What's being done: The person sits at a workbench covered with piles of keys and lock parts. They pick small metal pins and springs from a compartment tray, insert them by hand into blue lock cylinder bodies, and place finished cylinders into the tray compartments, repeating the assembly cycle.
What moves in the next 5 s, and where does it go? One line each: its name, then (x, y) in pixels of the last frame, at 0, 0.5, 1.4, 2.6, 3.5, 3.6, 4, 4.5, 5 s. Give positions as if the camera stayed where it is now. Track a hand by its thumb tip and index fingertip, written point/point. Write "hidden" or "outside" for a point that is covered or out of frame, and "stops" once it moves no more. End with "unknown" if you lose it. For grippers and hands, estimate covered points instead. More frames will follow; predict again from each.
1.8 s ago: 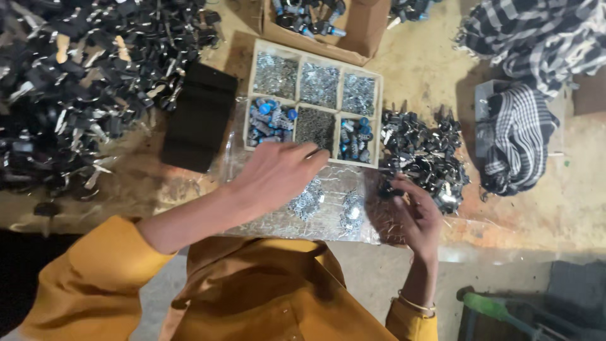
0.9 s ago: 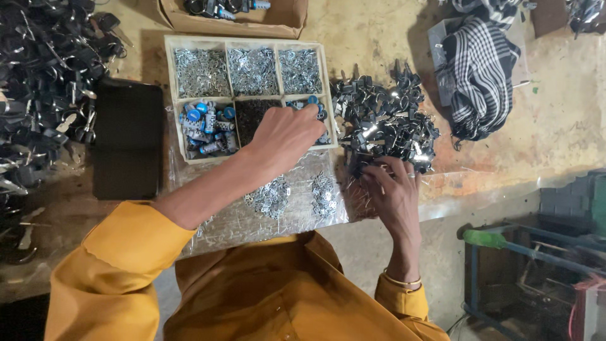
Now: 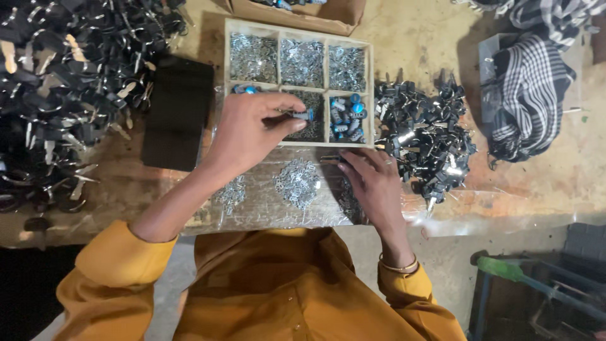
blue-capped lock cylinder: (303, 116) (285, 110) (274, 77) (265, 90) (271, 95) (272, 96) (265, 97) (272, 92) (279, 94)
bunch of black-headed keys: (345, 159) (333, 147) (311, 123) hidden hidden hidden hidden hidden hidden
left hand: (302, 124)/(302, 107) (279, 121)/(282, 103) (268, 90)/(269, 72) (264, 100)/(261, 85) (270, 104)/(268, 88) (272, 105)/(269, 89) (266, 105)/(263, 89) (265, 102)/(263, 88) (270, 103)/(269, 87)
right hand: (340, 165)/(345, 152) (313, 126)/(315, 112) (296, 91)/(296, 81) (278, 90)/(274, 83) (285, 98)/(281, 90) (285, 99)/(279, 90) (276, 104)/(271, 94) (294, 89)/(295, 82) (296, 81)/(296, 83)

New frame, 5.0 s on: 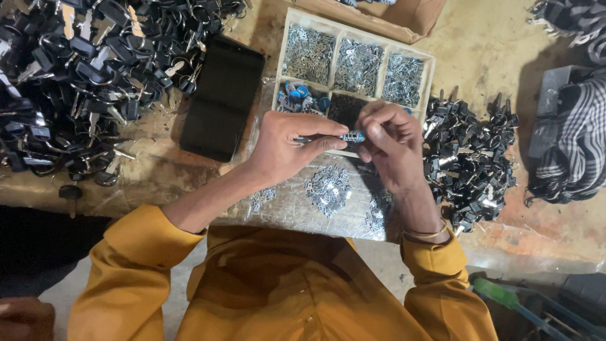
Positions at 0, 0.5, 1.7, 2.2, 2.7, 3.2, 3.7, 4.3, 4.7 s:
blue-capped lock cylinder: (353, 137) (349, 134) (345, 130) (343, 131) (349, 130) (347, 136) (348, 135) (355, 163) (332, 235)
left hand: (341, 145)/(344, 129) (338, 142)/(342, 128) (332, 138)/(335, 127) (329, 140)/(331, 129) (333, 138)/(337, 128) (337, 143)/(342, 132) (334, 142)/(339, 133) (341, 170)/(345, 158) (319, 239)/(318, 230)
right hand: (372, 124)/(372, 126) (365, 127)/(356, 124) (357, 129)/(352, 121) (361, 127)/(354, 112) (363, 130)/(363, 121) (355, 136)/(352, 128) (370, 132)/(365, 113) (381, 203)/(384, 194) (384, 215)/(391, 202)

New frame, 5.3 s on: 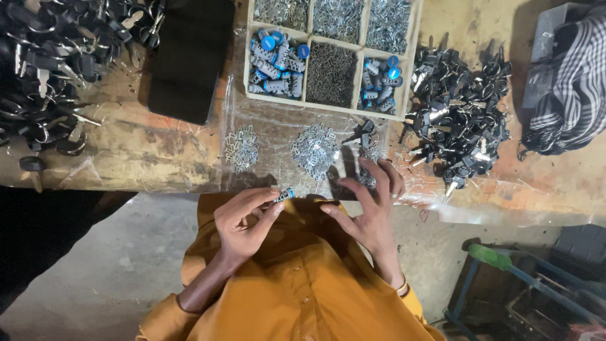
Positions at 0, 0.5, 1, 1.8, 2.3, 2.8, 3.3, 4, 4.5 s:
blue-capped lock cylinder: (284, 195) (279, 193) (265, 195) (200, 201) (229, 204) (250, 200) (249, 200) (244, 202) (266, 200)
left hand: (280, 200)/(276, 187) (277, 198)/(273, 184) (263, 205)/(259, 189) (198, 213)/(188, 200) (227, 214)/(220, 200) (251, 205)/(243, 192) (245, 211)/(241, 198) (241, 210)/(234, 198) (262, 209)/(258, 196)
right hand: (322, 208)/(342, 177) (336, 208)/(336, 202) (287, 201)/(290, 185) (230, 201)/(231, 185) (275, 217)/(267, 207) (274, 199)/(272, 193) (262, 210)/(267, 203) (271, 216)/(273, 212) (279, 207)/(283, 188)

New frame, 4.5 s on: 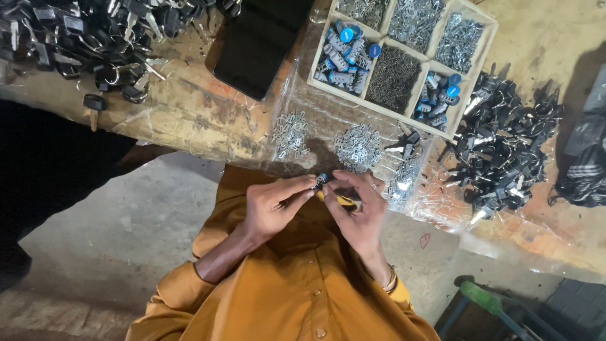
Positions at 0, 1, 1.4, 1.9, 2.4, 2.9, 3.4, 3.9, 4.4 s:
blue-capped lock cylinder: (320, 181) (320, 181) (339, 186) (355, 189) (350, 182) (350, 184) (351, 182) (358, 191) (353, 184)
left hand: (314, 189)/(315, 175) (315, 189)/(314, 175) (336, 191)/(336, 177) (349, 194)/(352, 184) (346, 188)/(345, 175) (344, 193)/(344, 179) (338, 191)/(344, 179) (350, 199)/(355, 191) (348, 193)/(348, 179)
right hand: (328, 190)/(337, 173) (342, 200)/(342, 195) (348, 195)/(355, 193) (378, 193)/(383, 183) (378, 205)/(400, 186) (359, 201)/(362, 194) (350, 195)/(362, 187) (355, 206)/(362, 199) (369, 208)/(373, 202)

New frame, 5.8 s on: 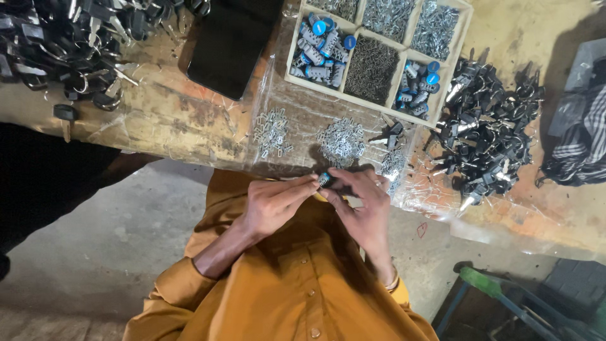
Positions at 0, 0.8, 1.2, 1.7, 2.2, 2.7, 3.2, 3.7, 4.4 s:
blue-capped lock cylinder: (323, 179) (330, 198) (325, 183) (331, 191) (325, 192) (322, 191) (320, 191) (324, 191) (319, 198)
bunch of black-headed keys: (391, 135) (391, 135) (402, 137) (358, 188) (347, 193) (352, 188) (342, 195) (344, 192) (339, 201)
left hand: (313, 189)/(318, 181) (327, 206)/(328, 192) (317, 189)/(322, 177) (326, 189)/(293, 181) (323, 195)/(297, 188) (314, 187)/(281, 182) (319, 195)/(283, 191) (320, 192)/(314, 177) (315, 200)/(285, 193)
right hand: (324, 195)/(331, 176) (341, 202)/(343, 182) (400, 149)/(414, 139) (352, 206)/(362, 195) (337, 199)/(348, 195) (353, 193)/(358, 181) (344, 206)/(341, 196) (348, 197)/(346, 192) (336, 208)/(334, 202)

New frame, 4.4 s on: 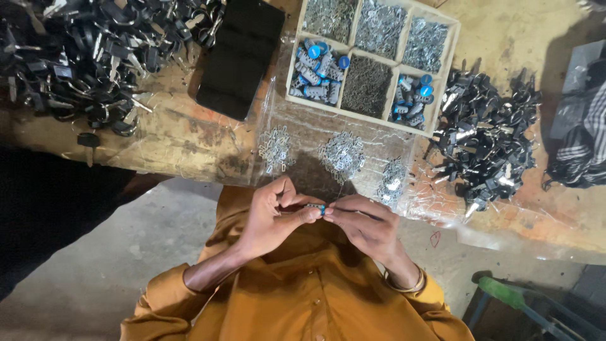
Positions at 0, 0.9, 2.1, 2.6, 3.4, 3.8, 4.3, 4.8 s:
blue-capped lock cylinder: (316, 209) (455, 51) hidden hidden hidden hidden hidden hidden
bunch of black-headed keys: (337, 211) (480, 73) hidden hidden hidden hidden hidden hidden
blue-capped lock cylinder: hidden hidden hidden (434, 85) (366, 66) (368, 58) (366, 59) (362, 60)
bunch of black-headed keys: hidden hidden (436, 161) (423, 144) hidden hidden hidden hidden
left hand: (313, 212)/(284, 206) (318, 240)/(309, 225) (408, 87)/(414, 84) (425, 84)/(433, 70) (360, 74)/(365, 57) (360, 67)/(366, 51) (361, 71)/(362, 52) (359, 74)/(357, 54)
right hand: (333, 218)/(331, 212) (445, 55)/(451, 34) (426, 162)/(439, 155) (414, 142)/(422, 136) (381, 78)/(385, 73) (377, 74)/(384, 68) (380, 68)/(380, 57) (373, 59)/(376, 50)

